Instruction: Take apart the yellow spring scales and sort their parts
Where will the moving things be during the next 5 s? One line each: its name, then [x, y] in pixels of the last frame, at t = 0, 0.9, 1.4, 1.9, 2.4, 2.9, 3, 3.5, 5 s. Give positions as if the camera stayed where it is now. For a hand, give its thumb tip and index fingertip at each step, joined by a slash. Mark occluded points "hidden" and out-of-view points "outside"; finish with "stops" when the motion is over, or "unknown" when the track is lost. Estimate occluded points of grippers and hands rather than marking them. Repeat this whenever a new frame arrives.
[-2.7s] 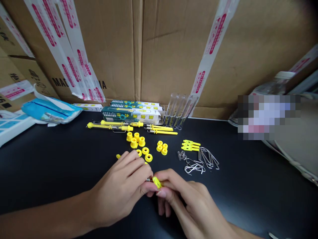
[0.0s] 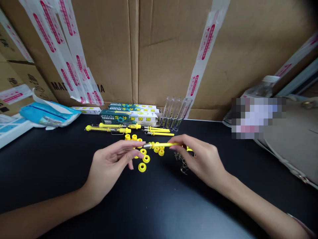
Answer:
yellow rod with metal spring: [160, 145] [160, 137] [158, 141] [157, 136] [157, 134] stops
left hand: [140, 150]/[142, 145] [122, 133]/[121, 127] [122, 133]/[119, 130] [122, 133]/[121, 128] [132, 140]/[134, 129] [139, 148]/[142, 136] [139, 148]/[144, 137] [139, 147]/[145, 139] [133, 145]/[139, 136]
right hand: [174, 146]/[169, 144] [171, 131]/[168, 129] [169, 143]/[164, 143] [167, 140]/[161, 137] [166, 140]/[162, 138] [176, 159]/[170, 151] [174, 160]/[168, 153] [168, 158]/[165, 154] [174, 158]/[171, 154]

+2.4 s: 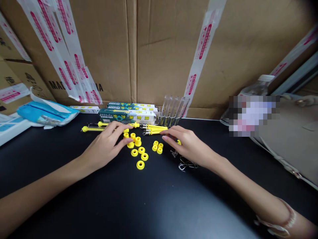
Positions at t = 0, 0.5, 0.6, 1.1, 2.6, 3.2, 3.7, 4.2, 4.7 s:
yellow spring scale: [102, 129] [102, 129] [102, 129] [102, 129] [102, 129] [107, 130] [110, 122] [111, 134] [102, 141]
yellow spring scale: [118, 124] [118, 124] [118, 124] [118, 124] [118, 124] [118, 124] [118, 124] [119, 131] [120, 135]
yellow plastic ring: [141, 165] [141, 165] [141, 165] [141, 165] [141, 165] [141, 165] [141, 165] [138, 159] [138, 157]
left hand: [131, 138]/[133, 128] [137, 147]/[140, 135] [137, 146]/[142, 136] [137, 146]/[143, 138] [131, 143]/[138, 134] [116, 132]/[117, 129] [114, 126]/[114, 116] [111, 134]/[121, 122] [119, 139]/[112, 128]
right hand: [164, 138]/[160, 136] [174, 156]/[168, 149] [172, 158]/[166, 151] [166, 155]/[163, 152] [172, 156]/[169, 152] [172, 156]/[169, 152] [169, 156]/[163, 149] [146, 176]/[137, 168] [157, 159]/[148, 156]

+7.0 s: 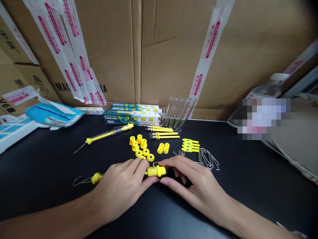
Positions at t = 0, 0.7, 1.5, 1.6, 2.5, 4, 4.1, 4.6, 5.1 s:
yellow rod with metal spring: [166, 137] [166, 137] [166, 137] [166, 137] [156, 133] [162, 133] stops
yellow rod with metal spring: [165, 134] [165, 134] [160, 130] [159, 130] [155, 130] [158, 129] stops
clear plastic tube: [186, 114] [186, 114] [186, 114] [186, 114] [186, 114] [203, 115] [202, 115] [197, 115] [185, 112]
left hand: [158, 176]/[147, 174] [156, 186]/[155, 178] [156, 186]/[154, 184] [157, 186]/[154, 184] stops
right hand: [164, 182]/[160, 168] [175, 171]/[170, 166] [169, 128]/[167, 129] [168, 127]/[166, 129] [163, 132]/[164, 132] [212, 105]/[210, 105] [208, 106]/[205, 104] [189, 130]/[189, 125] [178, 128]/[179, 125]

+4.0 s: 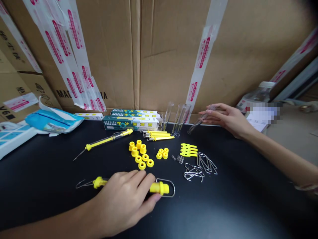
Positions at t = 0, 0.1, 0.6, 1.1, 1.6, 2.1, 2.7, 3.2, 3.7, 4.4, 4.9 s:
yellow spring scale: [132, 186] [131, 186] [131, 186] [132, 186] [132, 186] [132, 186] [131, 180] [134, 181] [137, 191] [134, 193] [130, 194]
clear plastic tube: [200, 121] [198, 121] [194, 121] [183, 118] stops
left hand: [158, 192]/[153, 189] [158, 191]/[153, 189] [157, 191]/[152, 188] [156, 191]/[153, 187] [156, 192]/[152, 188] [155, 191]/[152, 188] [157, 183]/[151, 179] [158, 186]/[154, 177] [165, 211]/[156, 192] [147, 194]/[155, 188] [149, 196]/[154, 183]
right hand: [208, 111]/[206, 111] [204, 112]/[202, 110] [187, 135]/[187, 130] [176, 133]/[178, 130] [186, 135]/[185, 132] [163, 140]/[161, 140] [163, 176]/[155, 166] [163, 184]/[170, 194] [174, 202]/[177, 214] [169, 208]/[169, 202] [180, 160]/[178, 159]

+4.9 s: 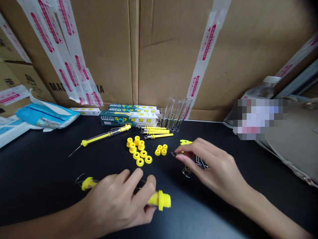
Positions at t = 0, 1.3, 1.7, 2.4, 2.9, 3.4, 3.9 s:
yellow spring scale: [127, 193] [127, 190] [127, 190] [127, 189] [127, 189] [126, 187] [124, 186]
left hand: [146, 194]/[152, 180] [145, 190]/[151, 181] [145, 190]/[151, 181] [145, 191]/[152, 181] [145, 191]/[151, 181] [147, 187]/[150, 178] [153, 186]/[153, 171]
right hand: [180, 158]/[177, 156] [186, 156]/[182, 151] [176, 158]/[176, 150] [180, 156]/[175, 156] [181, 158]/[178, 158] [176, 155]/[176, 152] [158, 177]/[165, 194]

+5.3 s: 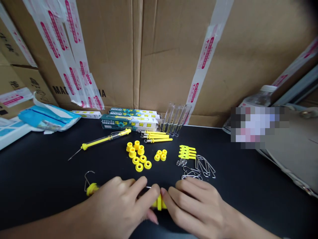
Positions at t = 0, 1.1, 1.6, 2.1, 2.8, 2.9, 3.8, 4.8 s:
yellow spring scale: [129, 197] [130, 189] [135, 184] [135, 183] [133, 177] stops
left hand: [154, 209]/[156, 190] [155, 194]/[159, 181] [145, 185]/[159, 176] [154, 192]/[154, 175] [152, 186]/[142, 175] [152, 185]/[141, 175] [151, 186]/[140, 179] [150, 184]/[138, 179]
right hand: [172, 206]/[163, 200] [168, 192]/[168, 200] [167, 195]/[173, 198] [170, 192]/[172, 188] [168, 186]/[164, 175] [167, 185]/[162, 172] [170, 181]/[164, 179] [169, 175]/[168, 180]

